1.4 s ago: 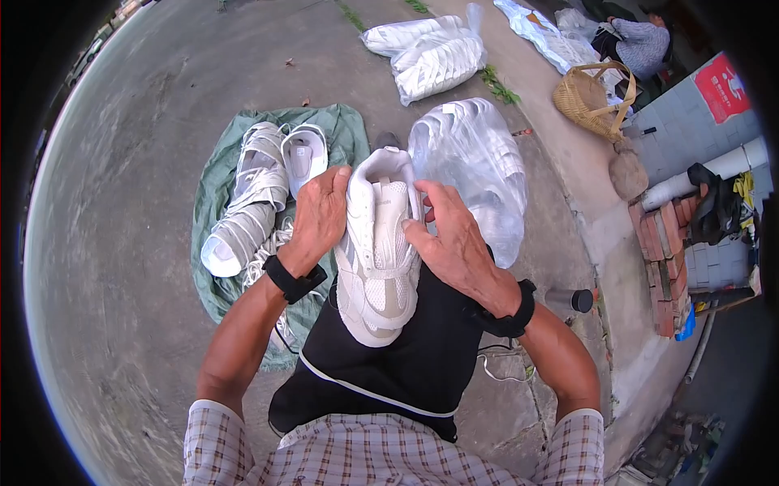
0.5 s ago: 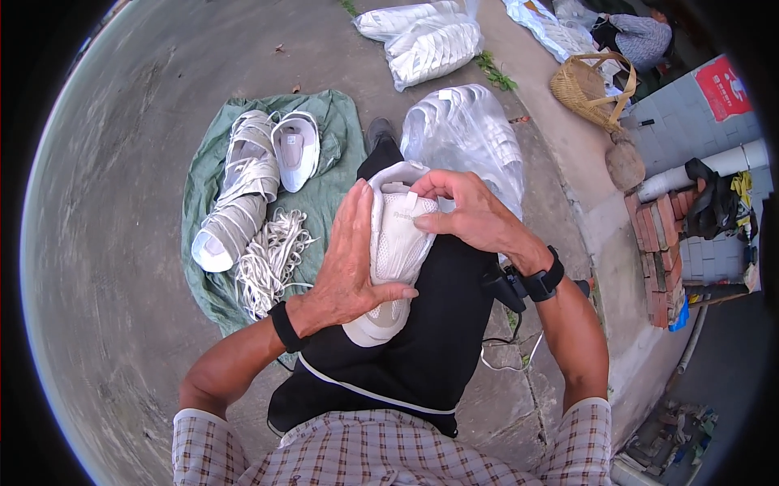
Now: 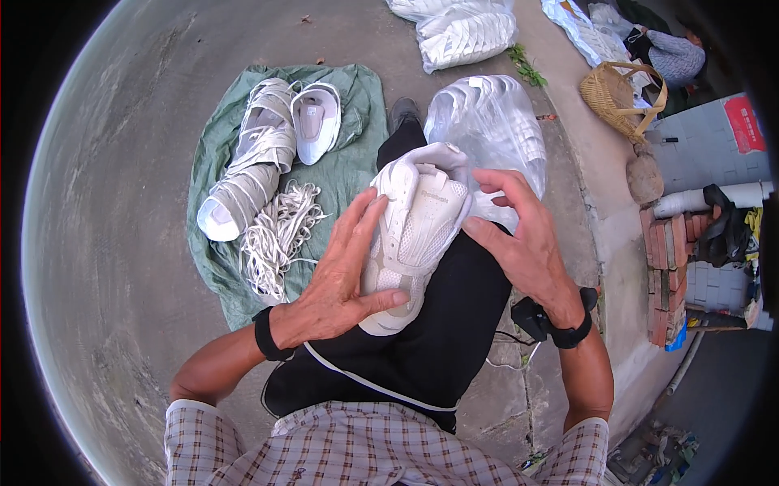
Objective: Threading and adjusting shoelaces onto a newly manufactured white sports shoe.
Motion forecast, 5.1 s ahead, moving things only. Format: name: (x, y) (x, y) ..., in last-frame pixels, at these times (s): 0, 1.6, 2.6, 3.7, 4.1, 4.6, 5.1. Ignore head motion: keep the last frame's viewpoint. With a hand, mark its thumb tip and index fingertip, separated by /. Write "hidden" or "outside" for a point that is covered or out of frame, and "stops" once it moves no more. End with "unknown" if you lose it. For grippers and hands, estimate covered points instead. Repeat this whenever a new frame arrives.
white shoelace: (375, 388) (361, 351) (436, 329) (417, 270) stops
left hand: (404, 289)/(384, 199) (269, 348)/(272, 368) (427, 343)/(434, 358) (404, 256)/(383, 258) (400, 260)/(381, 257) stops
right hand: (469, 224)/(478, 180) (451, 359)/(453, 369) (451, 359)/(433, 355) (436, 268)/(439, 271) (435, 271)/(446, 271) (437, 268)/(442, 259) (443, 276)/(443, 272)

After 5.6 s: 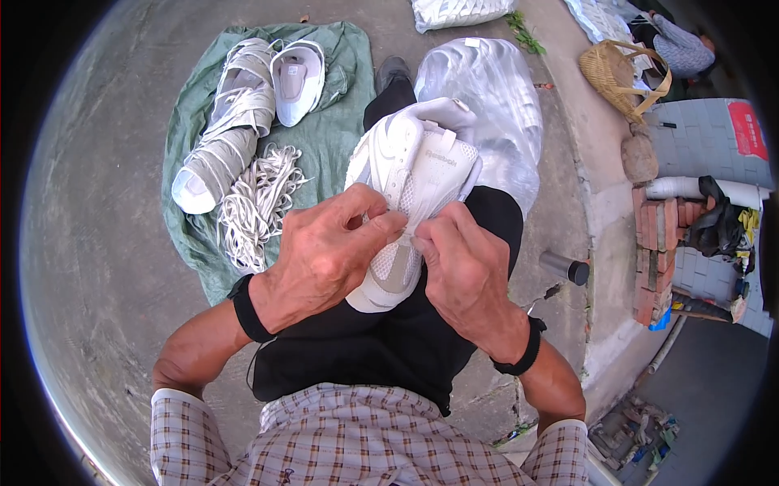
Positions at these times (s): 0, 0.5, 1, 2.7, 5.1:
white sports shoe: (409, 200) (407, 207) (413, 217) (413, 217) (398, 181)
white shoelace: (405, 239) (399, 237) (296, 214) (442, 295) (640, 169)
left hand: (383, 237)/(395, 220) (374, 228)/(379, 217) (78, 146)/(96, 121) (428, 280)/(442, 301) (388, 255)/(423, 224)
right hand: (424, 241)/(429, 237) (417, 244)/(426, 236) (499, 290)/(493, 285) (427, 361)/(422, 344) unknown

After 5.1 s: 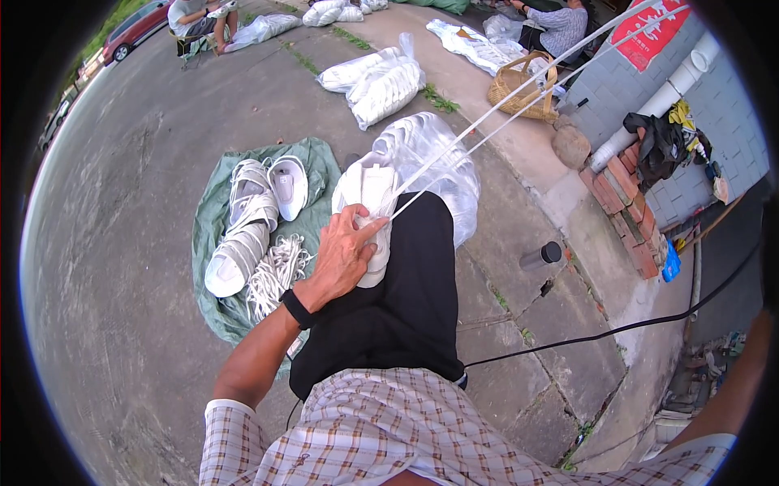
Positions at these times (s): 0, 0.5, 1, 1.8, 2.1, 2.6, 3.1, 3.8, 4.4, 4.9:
white sports shoe: (368, 216) (367, 220) (362, 224) (362, 224) (366, 225) (371, 228) (374, 225) (377, 231) (380, 233) (372, 226)
white shoelace: (487, 128) (479, 116) (435, 237) (375, 227) (373, 225) (376, 231) (381, 226) (381, 234) (382, 236) (389, 211)
left hand: (369, 250)/(382, 221) (387, 207)/(384, 198) (284, 213)/(302, 214) (266, 239)/(262, 220) (363, 230)/(366, 216) (365, 233)/(369, 223) (370, 236)/(377, 222) (373, 240)/(369, 229) (377, 243)/(374, 227) (370, 241)/(377, 227)

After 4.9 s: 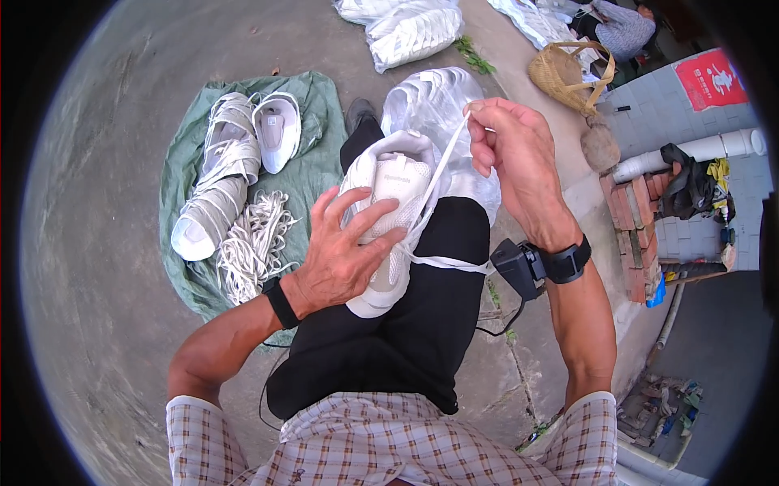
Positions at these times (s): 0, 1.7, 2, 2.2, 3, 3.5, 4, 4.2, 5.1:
white shoelace: (420, 231) (518, 182) (479, 276) (433, 231) (383, 243) (368, 241) (321, 256) (320, 256) (382, 244)
left hand: (380, 251)/(394, 235) (380, 239)/(391, 224) (339, 234)/(332, 226) (320, 224)/(326, 248) (304, 230)/(325, 253) (230, 204)/(243, 201) (52, 323)/(52, 320) (44, 341)/(44, 338) (375, 289)/(374, 272)

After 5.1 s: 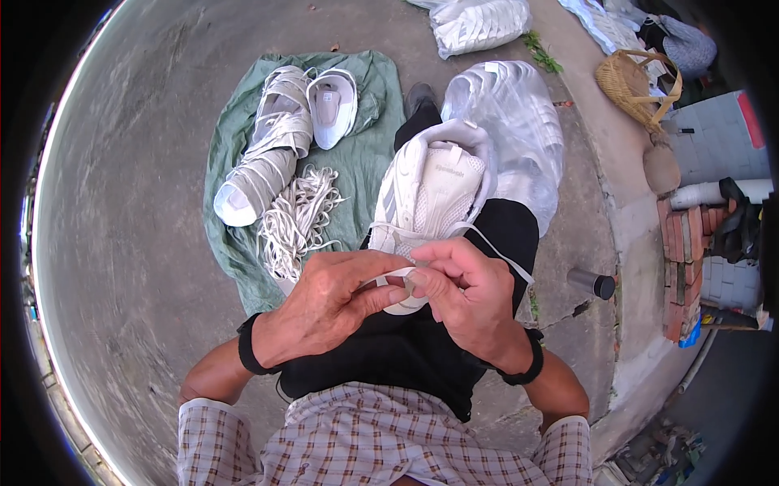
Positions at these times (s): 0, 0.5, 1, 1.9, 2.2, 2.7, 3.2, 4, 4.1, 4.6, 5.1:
white sports shoe: (431, 210) (428, 212) (429, 211) (422, 219) (426, 218) (425, 218) (430, 219) (431, 219) (429, 219) (407, 221) (426, 218)
white shoelace: (420, 243) (411, 238) (416, 238) (403, 238) (417, 239) (486, 220) (506, 238) (499, 238) (504, 239) (498, 246) (500, 232)
left hand: (404, 290)/(407, 272) (388, 241)/(386, 239) (397, 245)/(395, 237) (386, 247)/(388, 228) (398, 249)/(400, 229) (407, 244)/(408, 228) (406, 243)/(412, 224) (399, 242)/(402, 246) (394, 244)/(401, 248) (382, 234)/(393, 251) (447, 227)/(443, 222)
right hand: (412, 272)/(416, 256) (425, 279)/(420, 240) (424, 278)/(422, 236) (417, 234)/(414, 234) (440, 219)/(439, 221) (717, 197)/(715, 185) (760, 290)/(760, 281) (742, 282)/(740, 270) (745, 290)/(743, 277) (753, 331)/(756, 318) unknown

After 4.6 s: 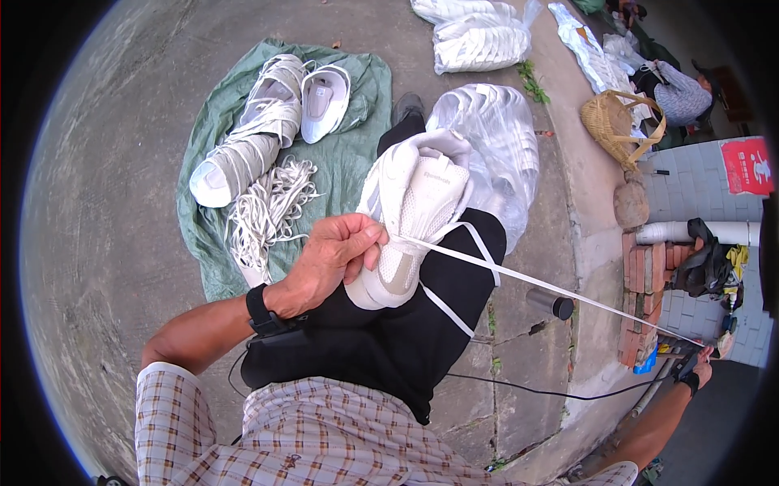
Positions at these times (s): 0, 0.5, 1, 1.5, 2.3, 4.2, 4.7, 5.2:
white sports shoe: (409, 217) (432, 217) stops
white shoelace: (469, 260) (479, 245) (460, 245) (428, 234) (353, 220) (429, 240) stops
left hand: (386, 225)/(391, 244) (461, 227)/(456, 222) (448, 196)/(440, 192) (143, 71)/(159, 64) (52, 146)/(55, 142) (406, 226)/(401, 222) (402, 221)/(427, 206) (437, 217)/(426, 209)
right hand: (704, 365)/(707, 354) (735, 331)/(735, 319) (720, 332)/(721, 324) (680, 329)/(678, 323) (463, 249)/(469, 253) (459, 245)/(466, 245) (467, 243)/(473, 238) (469, 217)/(475, 219)

